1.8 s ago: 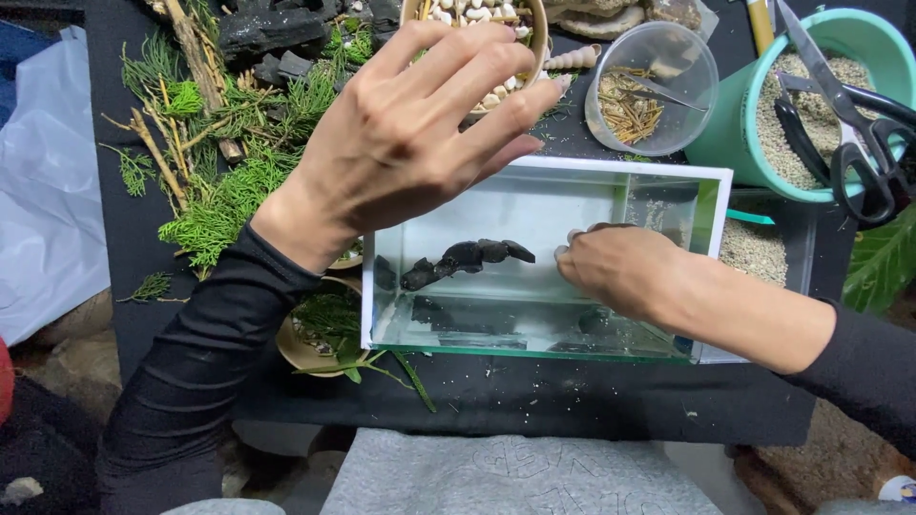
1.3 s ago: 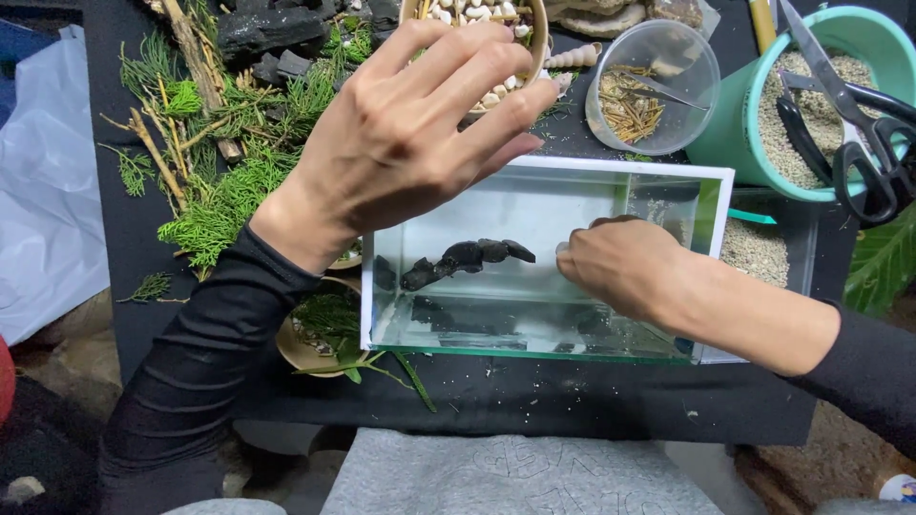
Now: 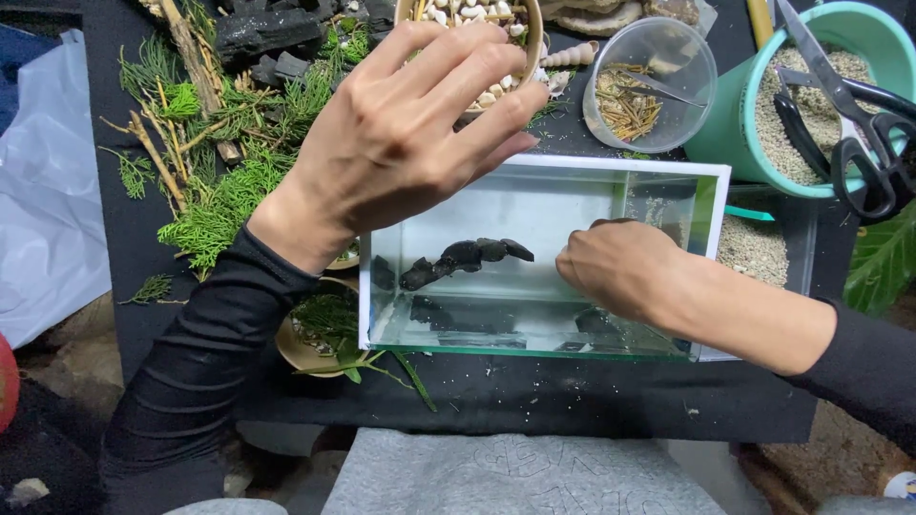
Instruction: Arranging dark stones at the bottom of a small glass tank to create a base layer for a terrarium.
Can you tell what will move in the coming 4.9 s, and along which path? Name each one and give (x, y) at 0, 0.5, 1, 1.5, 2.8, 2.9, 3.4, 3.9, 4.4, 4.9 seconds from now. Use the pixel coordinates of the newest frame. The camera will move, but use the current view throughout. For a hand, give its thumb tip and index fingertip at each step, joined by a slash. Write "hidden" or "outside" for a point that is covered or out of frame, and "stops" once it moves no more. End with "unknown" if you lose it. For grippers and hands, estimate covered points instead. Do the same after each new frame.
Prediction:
right hand: (598, 262)/(601, 282) (597, 270)/(595, 279) (591, 269)/(611, 291) (585, 276)/(580, 278) (573, 267)/(582, 280) (574, 264)/(572, 277) (589, 264)/(564, 262) (578, 264)/(548, 257) (587, 280)/(566, 258) (590, 279)/(569, 270)

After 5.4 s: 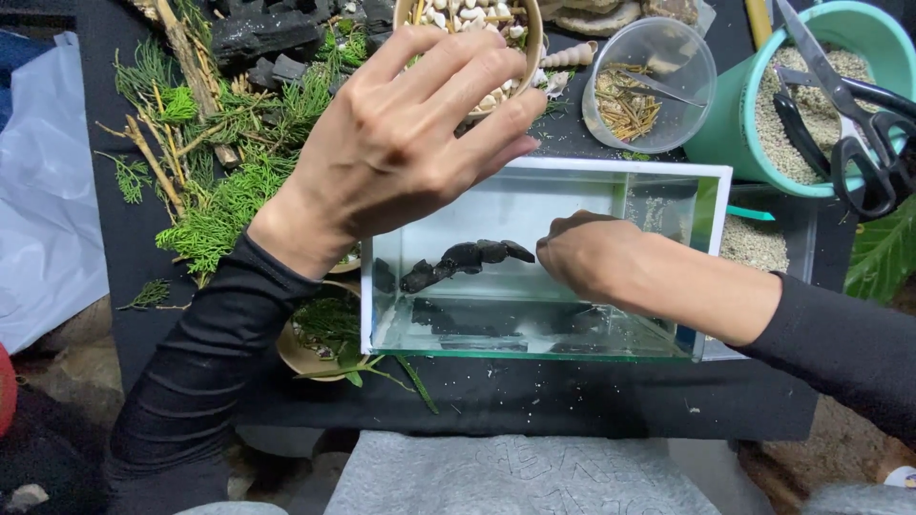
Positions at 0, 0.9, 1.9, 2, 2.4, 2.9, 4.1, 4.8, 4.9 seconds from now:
left hand: (542, 132)/(531, 101) (545, 130)/(534, 98) (544, 133)/(534, 98) (544, 132)/(533, 97) (544, 133)/(533, 98) (540, 132)/(528, 100) (233, 14)/outside (368, 36)/(362, 3) (356, 39)/(355, 7)
right hand: (583, 281)/(568, 273) (582, 274)/(561, 265) (577, 268)/(556, 257) (576, 261)/(559, 258) (580, 270)/(568, 273) (578, 272)/(559, 266) (469, 28)/(477, 19) (628, 198)/(621, 175) (627, 204)/(620, 184)

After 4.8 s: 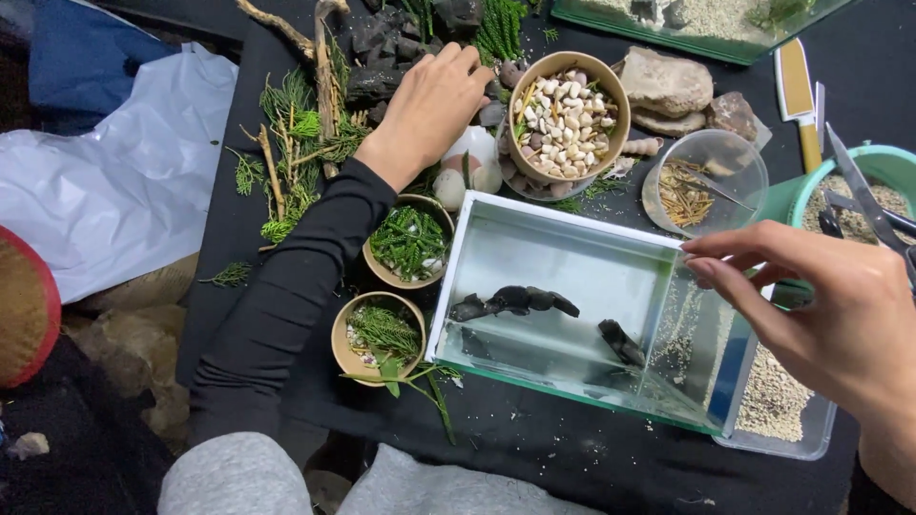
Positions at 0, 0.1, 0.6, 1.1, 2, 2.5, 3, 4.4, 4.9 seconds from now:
small black stone: hidden hidden hidden (468, 90) (683, 194) (660, 318) (616, 276) (588, 308) (590, 313)
left hand: (479, 101)/(482, 75) (469, 101)/(476, 77) (444, 90)/(464, 82) (456, 100)/(465, 75) (653, 183)/(701, 190) (636, 247)/(645, 200) (630, 234)/(635, 193) stops
right hand: (694, 271)/(691, 251) (693, 276)/(688, 258) (684, 291)/(680, 274) (683, 292)/(680, 275) (653, 229)/(670, 158) (669, 340)/(644, 302) (650, 311)/(628, 314) (620, 304)/(604, 311) (615, 303)/(608, 313)

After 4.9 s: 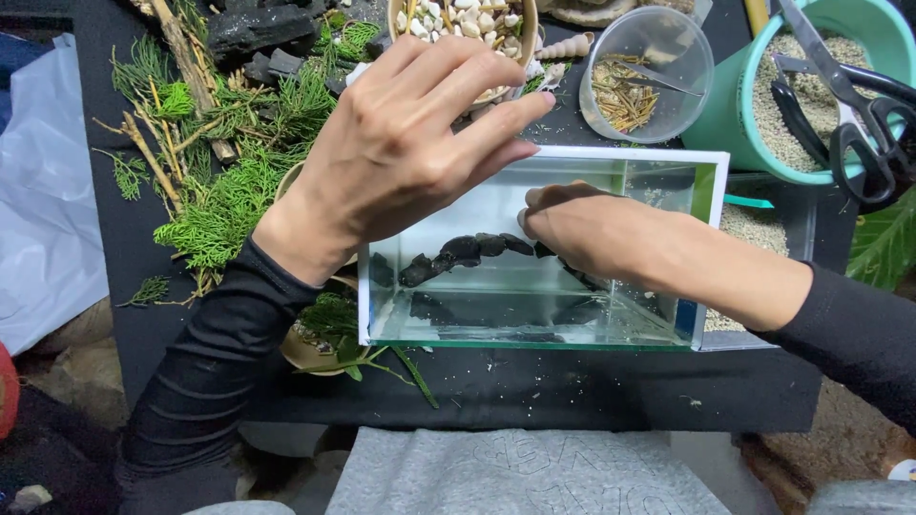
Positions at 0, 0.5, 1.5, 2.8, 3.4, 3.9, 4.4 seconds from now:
right hand: (568, 232)/(562, 245) (574, 231)/(572, 243) (571, 229)/(558, 238) (557, 235)/(537, 233) (571, 241)/(538, 229) (522, 209)/(550, 228) (525, 210)/(547, 236)

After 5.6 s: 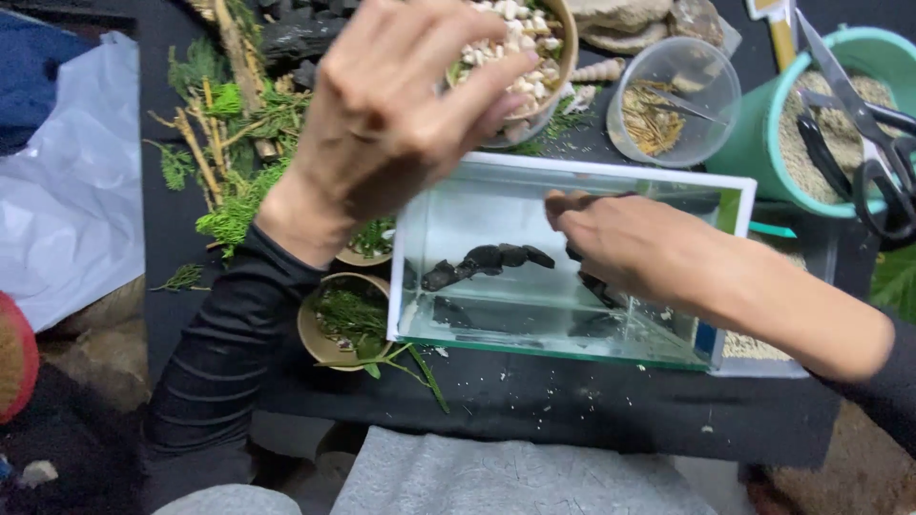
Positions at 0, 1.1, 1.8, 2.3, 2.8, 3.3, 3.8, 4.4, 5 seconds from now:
dark stone with green moss: hidden hidden hidden (472, 48) (613, 271) (595, 268) (594, 247) (616, 213) (754, 261)
angular dark gray stone: hidden hidden hidden (332, 89) (333, 75) (338, 77) (326, 58) (325, 31) hidden
left hand: (537, 92)/(521, 55) (331, 92)/(317, 65) (329, 102)/(324, 65) (337, 106)/(325, 70) (348, 87)/(324, 56) (353, 87)/(329, 54) (334, 84)/(323, 26) (371, 39)/outside (598, 240)/(594, 266)
right hand: (601, 248)/(572, 240) (410, 6)/(422, 16) outside (484, 69)/(465, 29) (648, 286)/(617, 265) (631, 250)/(620, 274) (607, 261)/(596, 245) (647, 242)/(607, 194) (771, 291)/(749, 238)

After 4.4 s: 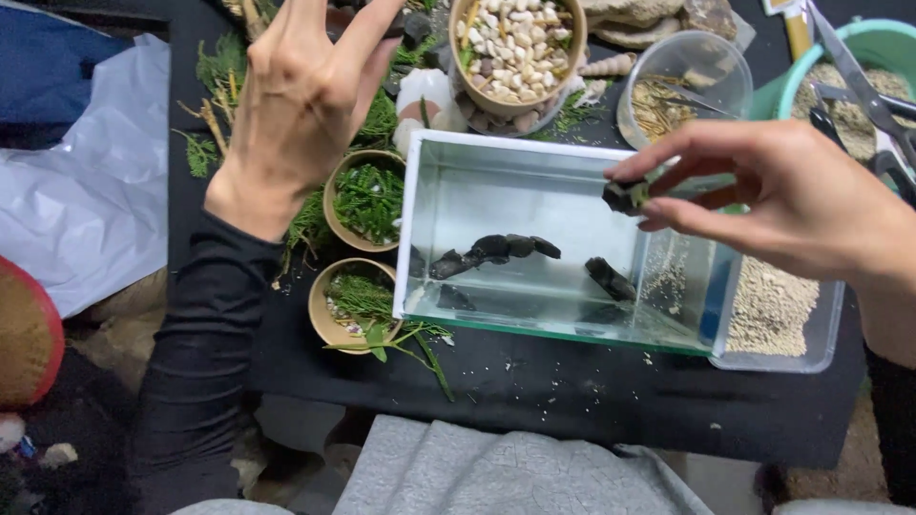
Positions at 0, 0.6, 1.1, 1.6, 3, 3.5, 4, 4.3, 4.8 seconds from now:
dark stone with green moss: (625, 196) (763, 242) (755, 289) (725, 300) (691, 278) (681, 256) (665, 250) (660, 253) (645, 251)
left hand: (391, 27)/outside (608, 223)/(603, 249) (579, 227)/(597, 244) (560, 237)/(592, 245) (547, 247)/(559, 264) (560, 251)/(565, 264) (553, 256)/(564, 270) stops
right hand: (656, 225)/(617, 177) (780, 271)/(758, 219) (766, 318)/(739, 267) (739, 328)/(711, 285) (706, 306)/(678, 266) (690, 283)/(672, 244) (678, 278)/(651, 238) (672, 282)/(651, 246) (697, 265)/(675, 268)

